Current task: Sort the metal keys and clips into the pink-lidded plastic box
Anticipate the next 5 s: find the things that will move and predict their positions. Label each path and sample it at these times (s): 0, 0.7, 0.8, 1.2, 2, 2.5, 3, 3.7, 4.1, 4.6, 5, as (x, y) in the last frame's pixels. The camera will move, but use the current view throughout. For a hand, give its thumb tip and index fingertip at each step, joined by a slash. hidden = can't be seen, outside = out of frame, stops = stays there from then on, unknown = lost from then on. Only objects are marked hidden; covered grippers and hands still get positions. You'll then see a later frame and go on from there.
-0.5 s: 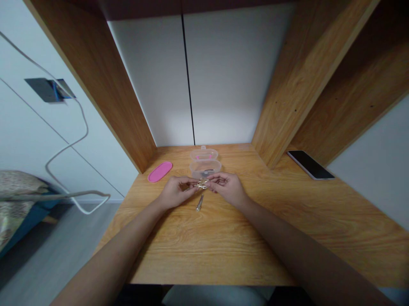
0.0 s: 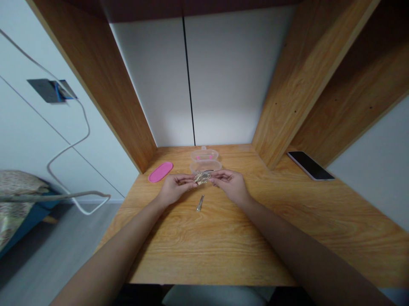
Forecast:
silver nail clipper: (203, 178) (201, 184) (201, 183) (203, 182) (209, 168) hidden hidden hidden hidden hidden hidden
silver nail clipper: hidden hidden hidden hidden (190, 189) (192, 187) (192, 189) (196, 176) (194, 182) (193, 178) (199, 179)
silver nail clipper: (200, 203) (200, 203) (200, 203) (200, 203) (200, 203) (200, 203) (200, 203) (207, 189) (206, 185) (207, 187) (208, 182)
left hand: (199, 185)/(198, 178) (201, 191)/(201, 184) (200, 189)/(200, 182) (199, 186)/(200, 181) (189, 174)/(187, 185) (193, 187)/(191, 187) (192, 189)/(191, 190) (195, 182)/(196, 177) (196, 186)/(194, 183) (198, 187)/(195, 182) (198, 188)/(199, 189)
right hand: (209, 181)/(210, 176) (207, 181)/(207, 177) (208, 180)/(207, 178) (209, 179)/(209, 179) (215, 166)/(217, 166) (221, 168)/(218, 167) (202, 209)/(196, 205) (204, 192)/(200, 188) (204, 188)/(204, 181) (203, 190)/(203, 178) (205, 184)/(205, 187)

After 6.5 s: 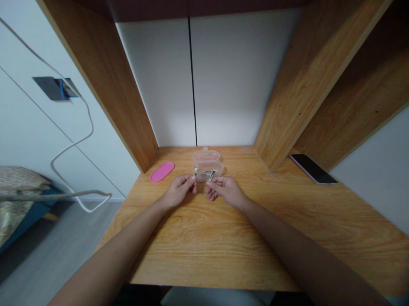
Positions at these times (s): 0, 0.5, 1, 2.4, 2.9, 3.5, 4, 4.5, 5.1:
silver nail clipper: (196, 173) (198, 177) (199, 177) (199, 178) (199, 177) (201, 179) (202, 180) (199, 184) (214, 164)
silver nail clipper: (211, 177) (209, 179) (207, 177) (207, 178) (207, 178) (207, 179) (205, 180) (202, 184) (216, 164)
left hand: (196, 177)/(196, 190) (202, 185)/(198, 194) (203, 186)/(199, 194) (202, 187)/(200, 193) (201, 186)/(199, 193) (203, 188)/(200, 195) (204, 192)/(204, 196) (205, 193)/(206, 197) (197, 184)/(197, 188)
right hand: (207, 183)/(208, 189) (205, 188)/(208, 192) (206, 185)/(207, 191) (206, 185)/(208, 189) (205, 186)/(208, 190) (205, 186)/(208, 190) (203, 189)/(206, 191) (203, 190)/(204, 190) (218, 170)/(218, 170)

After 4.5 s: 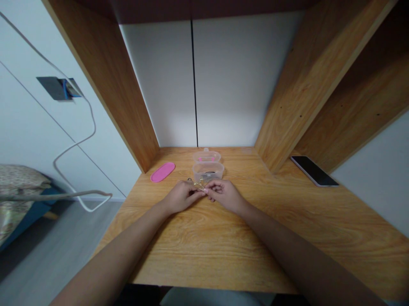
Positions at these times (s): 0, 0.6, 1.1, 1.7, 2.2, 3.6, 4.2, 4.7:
silver nail clipper: (200, 184) (215, 165) (208, 166) hidden hidden hidden hidden hidden
silver nail clipper: (203, 184) (217, 165) (209, 166) hidden hidden hidden hidden hidden
pink oval plastic lid: (163, 173) (163, 173) (163, 173) (163, 173) (163, 173) (174, 164) (201, 173) (209, 165)
left hand: (206, 194)/(206, 198) (198, 184)/(197, 189) (187, 175)/(186, 179) (189, 184)/(190, 179) (189, 184)/(190, 185) (176, 169)/(165, 155) (200, 186)/(194, 162) (196, 182)/(195, 164)
right hand: (203, 191)/(205, 191) (219, 171)/(219, 171) (216, 169)/(213, 167) (221, 170)/(217, 169) (221, 172)/(217, 171) (208, 193)/(203, 194) (215, 180)/(209, 179) (221, 170)/(217, 168)

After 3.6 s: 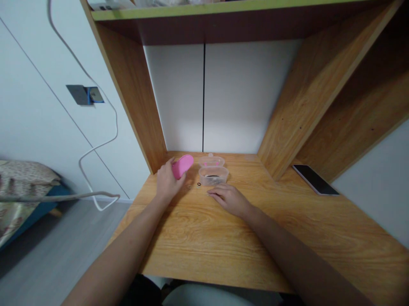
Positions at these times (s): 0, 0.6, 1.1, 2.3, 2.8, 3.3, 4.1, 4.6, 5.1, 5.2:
pink oval plastic lid: (182, 167) (208, 176) (215, 169) (214, 171) (213, 172) (215, 168) (212, 173) stops
left hand: (184, 172)/(175, 159) (206, 189)/(202, 166) (202, 185)/(202, 168) (204, 188)/(203, 169) (204, 184)/(204, 169) (206, 181)/(204, 167) (205, 182)/(200, 164) (203, 183)/(204, 168) stops
right hand: (213, 196)/(209, 196) (221, 184)/(215, 182) (226, 174)/(222, 172) (223, 177)/(219, 170) (226, 173)/(221, 167) (226, 172)/(227, 163) (221, 179)/(221, 171) (219, 184)/(218, 170) (221, 181)/(216, 171) (220, 181)/(216, 170)

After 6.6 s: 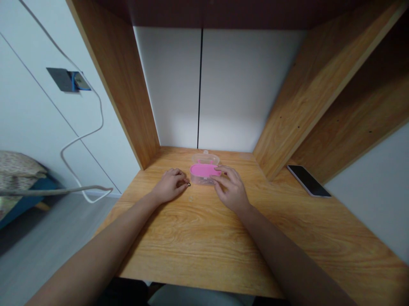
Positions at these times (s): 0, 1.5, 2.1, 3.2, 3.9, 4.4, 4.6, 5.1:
small black ring: (189, 184) (198, 192) (199, 191) (208, 182) (201, 189) stops
small metal ring: hidden hidden hidden (194, 180) (200, 189) stops
left hand: (188, 185)/(188, 183) (200, 194)/(199, 195) (200, 192)/(197, 194) (196, 180)/(195, 184) (201, 192)/(201, 191) (202, 194)/(200, 195) stops
right hand: (217, 182)/(209, 178) (203, 194)/(203, 195) (204, 195)/(198, 193) (210, 185)/(208, 182) (204, 192)/(202, 191) stops

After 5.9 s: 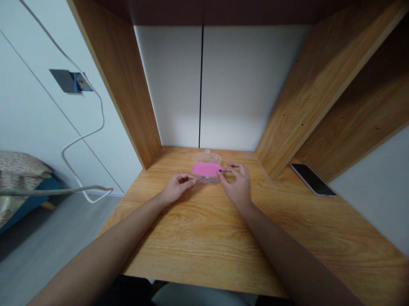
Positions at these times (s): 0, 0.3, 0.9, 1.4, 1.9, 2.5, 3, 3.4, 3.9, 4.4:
left hand: (198, 181)/(198, 183) (194, 174)/(194, 176) (188, 182)/(192, 183) (188, 183)/(193, 183) (189, 182)/(193, 183) (188, 182)/(192, 182) (187, 181)/(192, 182) (187, 181)/(191, 181) (187, 188)/(189, 186) (188, 188)/(190, 189)
right hand: (221, 173)/(221, 172) (220, 172)/(221, 172) (228, 170)/(225, 169) (222, 178)/(218, 173) (222, 177)/(219, 173) (218, 173)/(215, 171) (220, 175)/(214, 169) (222, 178)/(215, 172) (211, 194)/(203, 193) (197, 207)/(195, 202)

